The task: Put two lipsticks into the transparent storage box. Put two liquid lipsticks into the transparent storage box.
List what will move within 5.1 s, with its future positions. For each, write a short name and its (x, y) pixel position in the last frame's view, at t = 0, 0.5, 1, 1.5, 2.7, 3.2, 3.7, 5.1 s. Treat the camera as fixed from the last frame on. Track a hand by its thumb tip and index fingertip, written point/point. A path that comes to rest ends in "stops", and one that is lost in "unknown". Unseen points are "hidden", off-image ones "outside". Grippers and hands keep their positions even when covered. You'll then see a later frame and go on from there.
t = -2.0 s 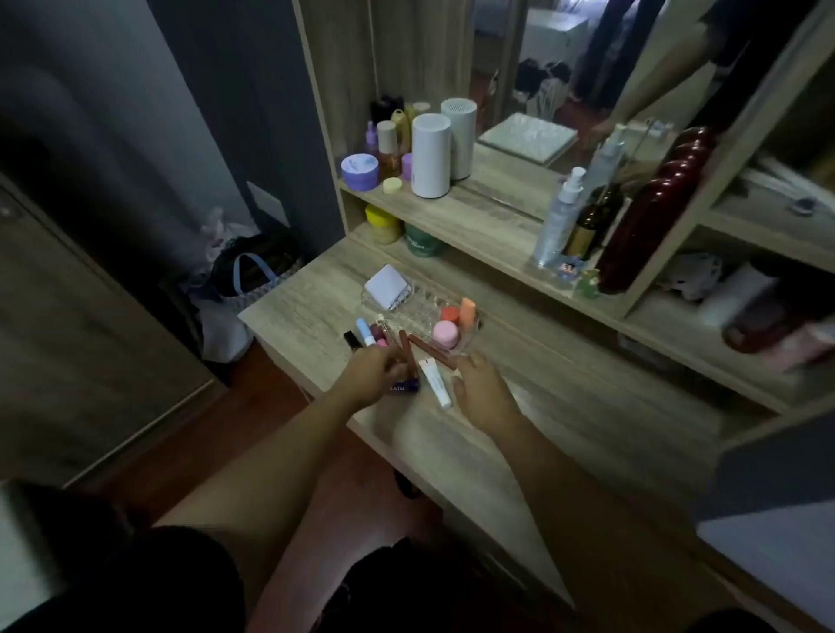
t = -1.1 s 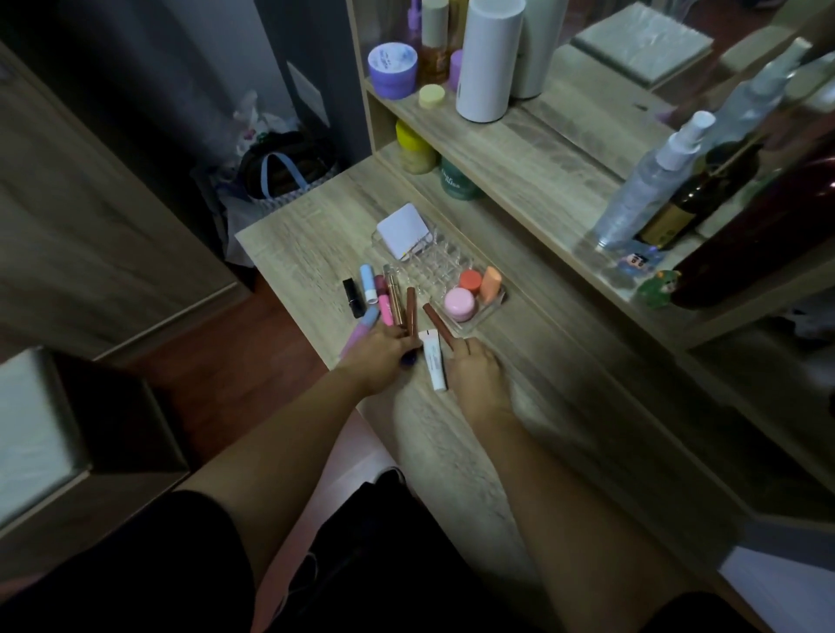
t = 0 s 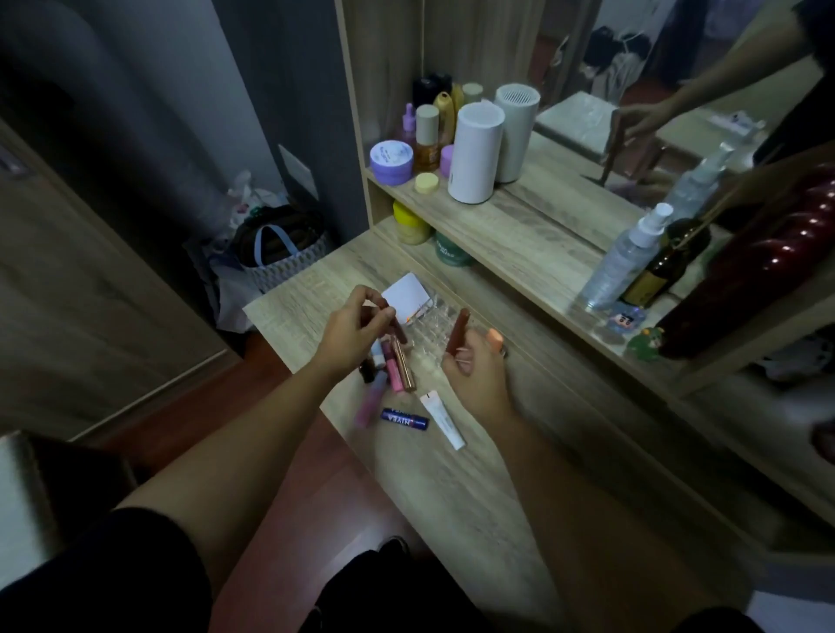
slim brown lipstick: (393, 325) (421, 277) (428, 288) (433, 289) (438, 296) stops
slim brown lipstick: (458, 330) (466, 291) (453, 299) (453, 303) stops
blue and pink liquid lipstick: (372, 399) (372, 399) (372, 399) (372, 399) (374, 389) (371, 382) (388, 307) (422, 303)
gold liquid lipstick with silver top: (403, 364) (403, 364) (403, 364) (403, 364) (399, 358) (405, 349) (472, 308) (467, 309)
left hand: (391, 310)/(384, 310) (414, 265)/(415, 261) (428, 294)/(430, 285) (430, 296)/(438, 284) (380, 407)/(360, 407) (372, 398)/(362, 398) (396, 310)/(394, 303) (428, 314)/(418, 304)
right hand: (443, 355)/(449, 345) (457, 301)/(459, 297) (451, 310)/(453, 303) (447, 308)/(449, 300) (410, 370)/(412, 367) (413, 368)/(413, 367) (455, 319)/(468, 306) (459, 315)/(467, 313)

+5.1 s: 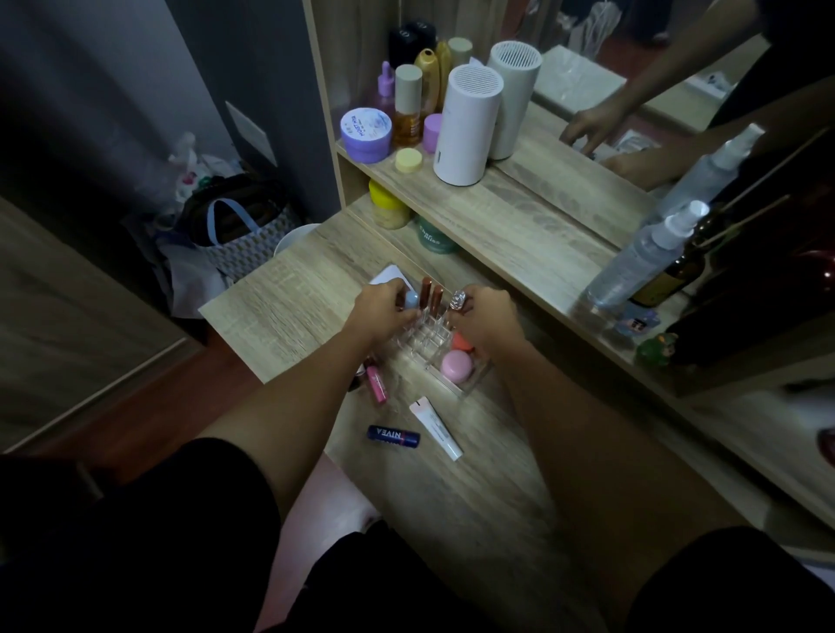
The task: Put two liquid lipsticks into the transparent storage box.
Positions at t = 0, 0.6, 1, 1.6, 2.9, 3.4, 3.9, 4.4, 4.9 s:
bright pink lip tube: (376, 381) (376, 381) (376, 381) (377, 368) (417, 316) (424, 313) stops
white squeeze tube: (436, 428) (436, 428) (436, 428) (439, 415) (449, 327) (443, 328) stops
dark blue Nivea lip balm: (393, 436) (393, 436) (393, 436) (393, 436) (393, 436) (393, 436) (393, 436) (393, 436) (400, 417)
left hand: (416, 313)/(404, 300) (401, 309)/(395, 285) (378, 354)/(377, 348) (397, 389)/(391, 381) (419, 323)/(417, 306) (421, 319)/(421, 308) (424, 317)/(423, 304) (342, 336)/(343, 321) (372, 376)/(355, 332)
right hand: (452, 314)/(460, 311) (448, 321)/(462, 294) (433, 368)/(438, 360) (443, 423)/(445, 404) (454, 334)/(451, 330) (449, 334)/(450, 325) (448, 337)/(454, 328) (406, 410)/(408, 393) (401, 425)/(398, 406)

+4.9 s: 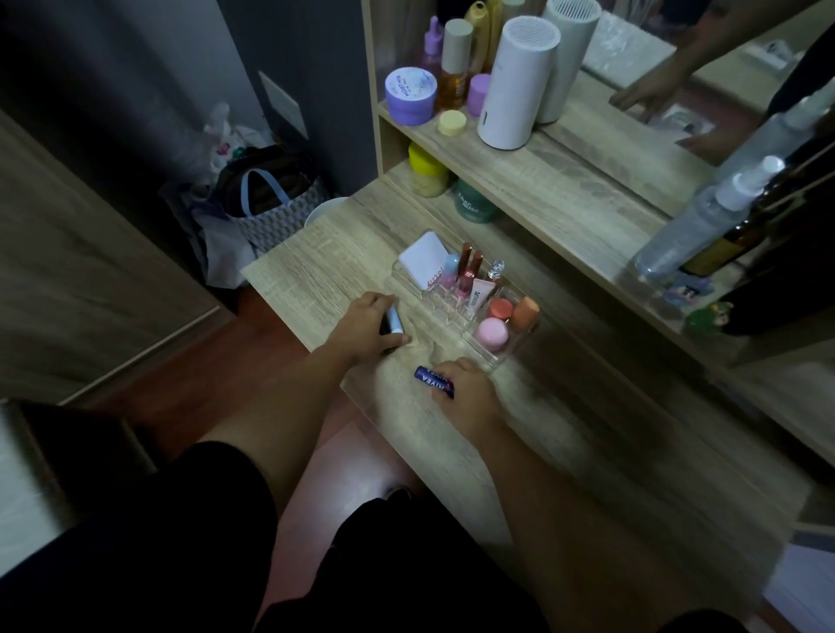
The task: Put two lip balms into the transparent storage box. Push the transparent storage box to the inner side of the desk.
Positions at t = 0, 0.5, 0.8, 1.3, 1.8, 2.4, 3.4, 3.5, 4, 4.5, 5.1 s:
dark blue Nivea lip balm: (434, 381) (456, 339) (463, 332) (458, 299) stops
light blue lip balm: (393, 318) (409, 317) (413, 320) (425, 281) (430, 281) (436, 289) stops
black lipstick: (385, 326) (385, 326) (385, 326) (385, 326) (385, 326) (385, 326) (413, 319) (423, 317) (460, 305) (464, 311) (466, 312)
left hand: (408, 341)/(391, 298) (420, 340)/(408, 290) (422, 338)/(413, 307) (420, 287)/(415, 272) (427, 290)/(429, 277) (409, 294)/(413, 279) (408, 321)/(407, 296) (420, 318)/(425, 294) (450, 315)/(454, 297) (466, 313)/(461, 302) (443, 294)/(441, 288)
right hand: (436, 389)/(433, 371) (448, 349)/(453, 336) (453, 342)/(461, 332) (453, 311)/(460, 294) (449, 310)/(456, 293) (443, 322)/(453, 310) (437, 397)/(443, 357) (436, 397)/(442, 357) (436, 398)/(443, 358) (435, 399)/(443, 359) (460, 380)/(479, 368)

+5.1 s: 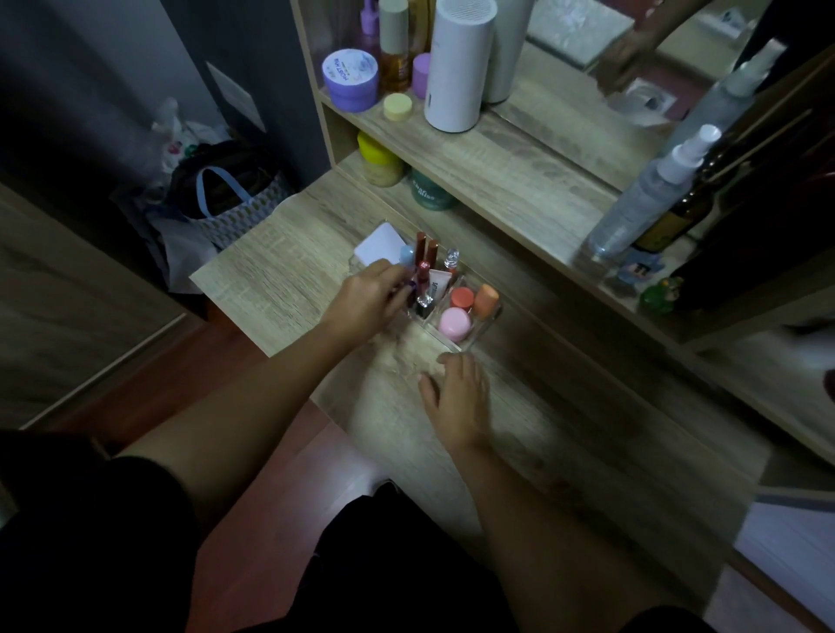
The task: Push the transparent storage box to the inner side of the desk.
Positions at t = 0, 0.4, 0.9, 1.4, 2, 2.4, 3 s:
slim brown lipstick: (420, 247) (420, 247) (419, 245) (445, 261) (557, 342) (618, 381) (636, 385)
slim brown lipstick: (432, 252) (432, 252) (432, 252) (457, 267) (571, 348) (630, 388) (650, 392)
blue and pink liquid lipstick: (407, 257) (407, 257) (405, 260) (430, 273) (539, 354) (597, 391) (617, 394)
gold liquid lipstick with silver top: (451, 262) (451, 262) (450, 260) (477, 278) (597, 362) (659, 404) (679, 408)
bright pink lip tube: (423, 274) (423, 274) (423, 273) (448, 287) (559, 370) (617, 409) (638, 413)
white squeeze tube: (438, 282) (438, 282) (438, 281) (463, 296) (576, 380) (635, 421) (654, 425)
dark blue Nivea lip balm: (409, 292) (409, 292) (410, 291) (432, 306) (539, 390) (596, 429) (616, 432)
light blue lip balm: (392, 283) (392, 283) (393, 279) (416, 295) (523, 379) (579, 416) (602, 421)
black lipstick: (425, 303) (425, 303) (424, 302) (449, 318) (557, 402) (614, 441) (634, 446)
transparent storage box: (425, 288) (425, 288) (421, 287) (444, 302) (545, 376) (596, 412) (614, 415)
left hand: (398, 287)/(395, 281) (344, 287)/(333, 249) (351, 282)/(367, 256) (378, 290)/(393, 264) (485, 365)/(494, 331) (523, 393)/(539, 361) (540, 401)/(553, 363)
right hand: (424, 374)/(442, 359) (426, 350)/(495, 331) (427, 335)/(489, 308) (451, 351)/(512, 322) (551, 432)/(629, 404) (598, 468)/(678, 440) (623, 477)/(693, 442)

